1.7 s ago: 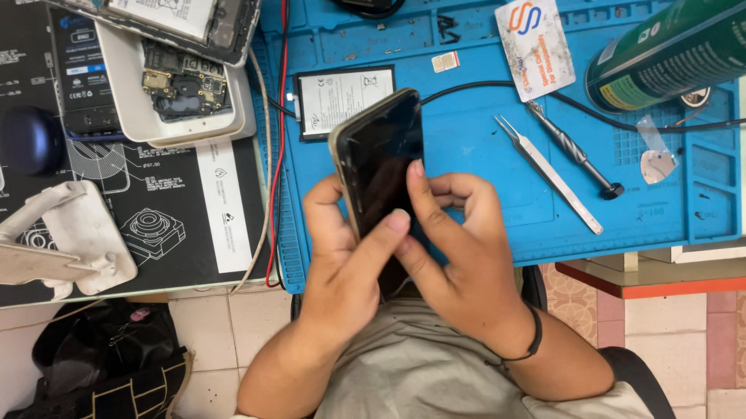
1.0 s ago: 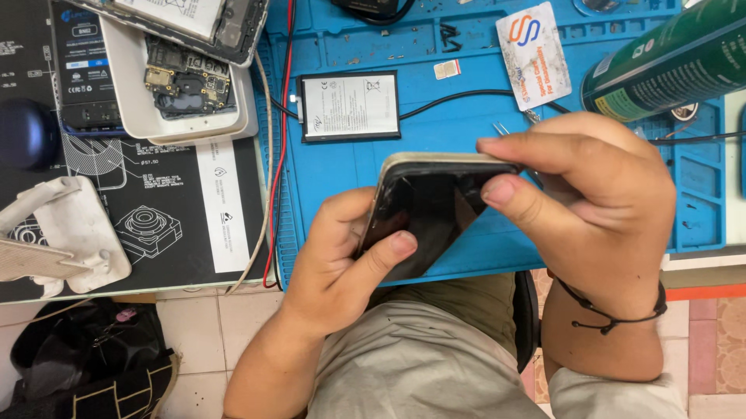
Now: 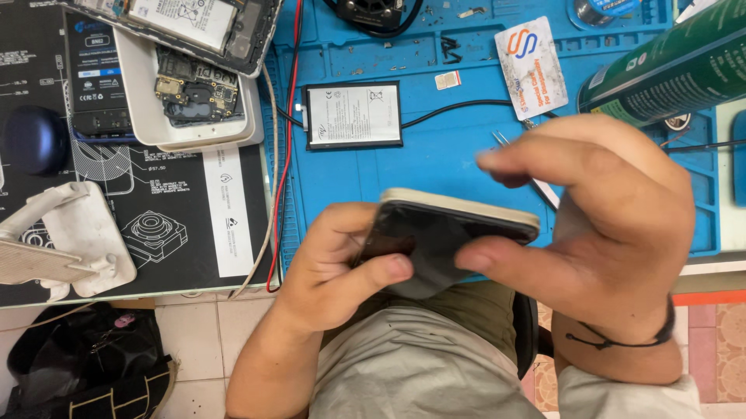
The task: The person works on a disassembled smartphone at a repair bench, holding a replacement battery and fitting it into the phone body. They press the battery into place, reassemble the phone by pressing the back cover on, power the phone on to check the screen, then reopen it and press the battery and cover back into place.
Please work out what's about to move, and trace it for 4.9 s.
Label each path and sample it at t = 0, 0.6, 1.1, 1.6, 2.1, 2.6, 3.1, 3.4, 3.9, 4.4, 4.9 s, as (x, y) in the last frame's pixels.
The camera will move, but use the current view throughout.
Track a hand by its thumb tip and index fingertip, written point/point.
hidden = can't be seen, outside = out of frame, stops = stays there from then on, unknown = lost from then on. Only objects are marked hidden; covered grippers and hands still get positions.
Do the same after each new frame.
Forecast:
smartphone with cracked screen: (443, 239) (415, 231) (399, 219) (365, 185) (386, 189) (390, 184) (406, 192) (410, 197) (398, 214) (391, 212) (420, 180)
left hand: (403, 267)/(392, 223) (385, 236)/(382, 181) (373, 220)/(373, 175) (350, 194)/(337, 152) (397, 248)/(369, 164) (364, 236)/(317, 149) (351, 230)/(341, 195) (351, 241)/(349, 209) (334, 268)/(334, 199) (332, 265)/(336, 212) (435, 317)/(372, 172)
right hand: (454, 248)/(498, 174) (430, 233)/(501, 238) (410, 242)/(469, 250) (406, 263)/(433, 183) (398, 292)/(415, 171) (408, 286)/(434, 154) (424, 273)/(444, 158) (429, 265)/(447, 159) (429, 265)/(440, 167) (425, 265)/(427, 170) (432, 279)/(411, 183)

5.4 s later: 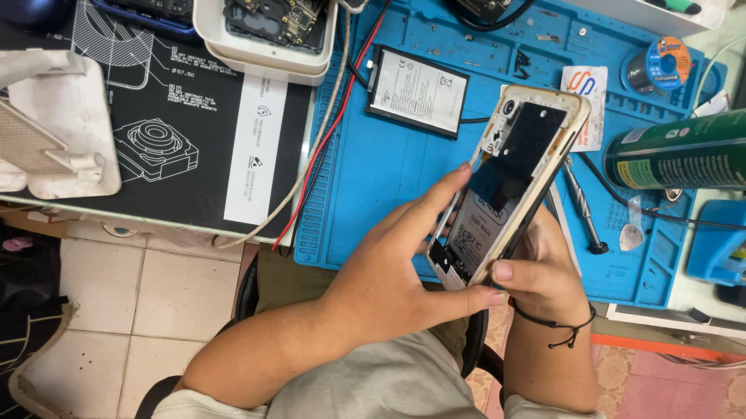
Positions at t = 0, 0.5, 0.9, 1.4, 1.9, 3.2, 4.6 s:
smartphone with cracked screen: (508, 186) (496, 177) (482, 187) (481, 192) (460, 204) (472, 189) (453, 197)
left hand: (497, 306)/(464, 166) (448, 227)/(450, 130) (432, 220)/(444, 178) (417, 226)/(423, 207) (394, 259)/(410, 207) (399, 241)/(411, 197) (472, 219)/(434, 127)
right hand: (503, 263)/(478, 175) (468, 266)/(509, 171) (467, 254)/(517, 169) (468, 241)/(521, 169) (472, 249)/(509, 174) (464, 240)/(514, 162) (459, 266)/(470, 170)

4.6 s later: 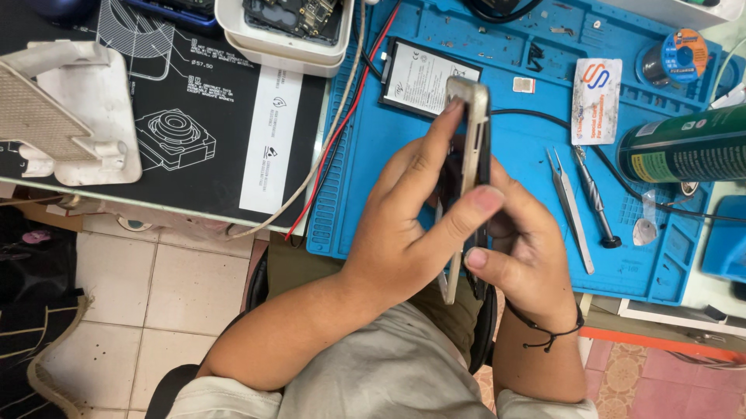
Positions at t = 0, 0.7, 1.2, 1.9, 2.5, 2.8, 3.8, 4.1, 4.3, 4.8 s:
smartphone with cracked screen: (466, 184) (503, 192) (493, 202) (391, 174) (391, 200) (419, 210) (418, 202) (432, 209) (431, 213) (424, 220)
metal tweezers: (571, 209) (571, 209) (571, 209) (571, 209) (571, 209) (571, 209) (572, 215) (558, 284) (538, 293) (551, 284)
left hand: (485, 203)/(448, 112) (437, 188)/(417, 109) (442, 182)/(443, 126) (412, 201)/(409, 162) (397, 220)/(401, 179) (416, 231)/(420, 193) (429, 208)/(414, 151) (438, 216)/(429, 165) (434, 217)/(428, 173) (425, 226)/(422, 187)
right hand: (471, 253)/(483, 159) (548, 250)/(481, 176) (537, 265)/(481, 188) (387, 265)/(480, 165) (473, 253)/(504, 192) (471, 237)/(463, 199) (582, 223)/(598, 192) (548, 296)/(560, 248) (517, 291)/(532, 251) (531, 281)/(543, 260)

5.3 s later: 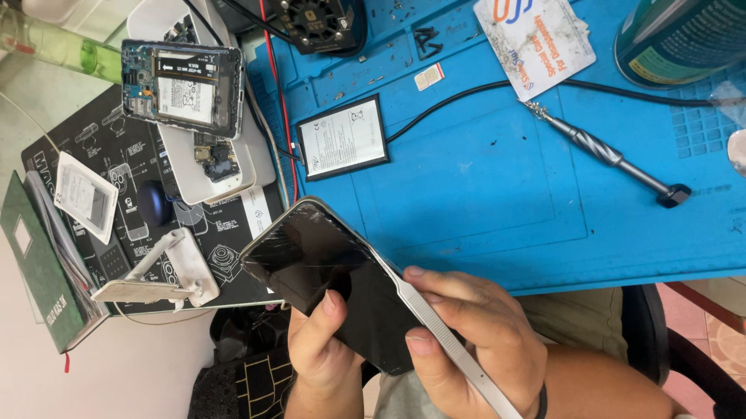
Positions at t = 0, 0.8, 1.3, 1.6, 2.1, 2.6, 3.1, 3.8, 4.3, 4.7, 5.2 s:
smartphone with cracked screen: (338, 285) (339, 289) (339, 285) (337, 286) (337, 279) (339, 289) (351, 294) (350, 288) (336, 269) (322, 260) (294, 259)
metal tweezers: (449, 338) (448, 344) (452, 341) (521, 331) (517, 180) (515, 194) stops
left hand: (329, 298)/(342, 241) (329, 304)/(342, 245) (332, 294)/(329, 241) (328, 291)/(320, 236) (327, 285)/(315, 224) (339, 290)/(332, 227) (354, 293)/(343, 226) (352, 283)/(336, 223) (333, 263)/(315, 217) (308, 254)/(293, 205) (267, 252)/(264, 211)
right hand: (409, 324)/(444, 300) (410, 331)/(444, 305) (416, 341)/(447, 308) (461, 317)/(476, 287) (517, 231)/(554, 220) (363, 318)/(396, 293) (355, 294)/(404, 289) (361, 302)/(410, 301) (372, 320)/(422, 313) (377, 330)/(427, 322) (374, 355)/(422, 341)

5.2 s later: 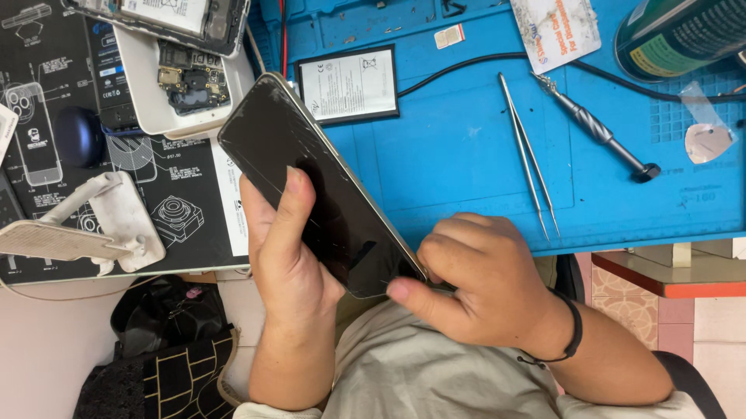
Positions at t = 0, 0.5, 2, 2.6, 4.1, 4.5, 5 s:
smartphone with cracked screen: (321, 189) (306, 191) (353, 206) (348, 191) (316, 228) (309, 214) (289, 198)
left hand: (294, 175)/(284, 135) (260, 189)/(278, 157) (413, 266)/(267, 112) (415, 260)/(238, 88) (308, 195)/(272, 121) (286, 181)/(264, 122) (240, 159)/(241, 119)
right hand: (396, 294)/(446, 279) (378, 271)/(408, 234) (395, 264)/(438, 227) (410, 238)/(441, 225) (353, 281)/(399, 275) (352, 286)/(404, 278) (363, 300)/(416, 287)

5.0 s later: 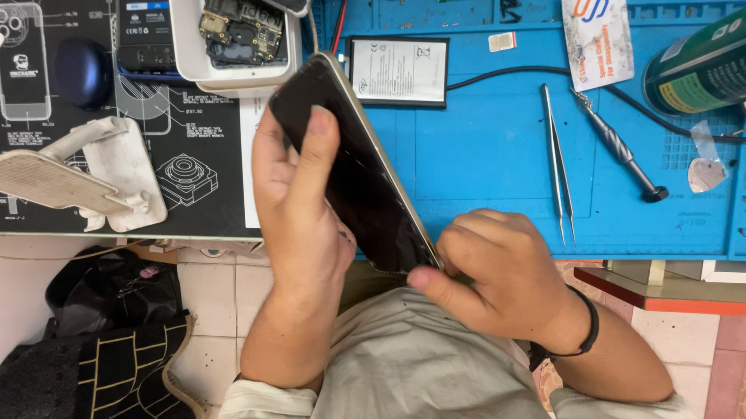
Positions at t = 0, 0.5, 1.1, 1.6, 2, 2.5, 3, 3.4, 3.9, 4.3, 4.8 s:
smartphone with cracked screen: (356, 169) (348, 161) (335, 161) (306, 171) (316, 156) (352, 257) (425, 243) (469, 171) (497, 157) (539, 175) (553, 168)
left hand: (322, 120)/(313, 82) (304, 120)/(295, 86) (330, 159)/(286, 97) (321, 209)/(290, 136) (309, 177)/(279, 120) (340, 261)/(335, 234) (429, 299)/(424, 291) (408, 238)/(413, 167) (484, 277)/(474, 196) (419, 219)/(402, 155) (427, 186)/(398, 151)
right hand: (410, 280)/(464, 273) (417, 269)/(444, 244) (505, 131)/(506, 116) (465, 184)/(457, 171) (437, 254)/(437, 190) (459, 230)/(472, 204) (473, 254)/(460, 200) (486, 199)/(496, 136) (483, 211)/(478, 122) (625, 190)/(473, 151) (638, 186)/(485, 148)

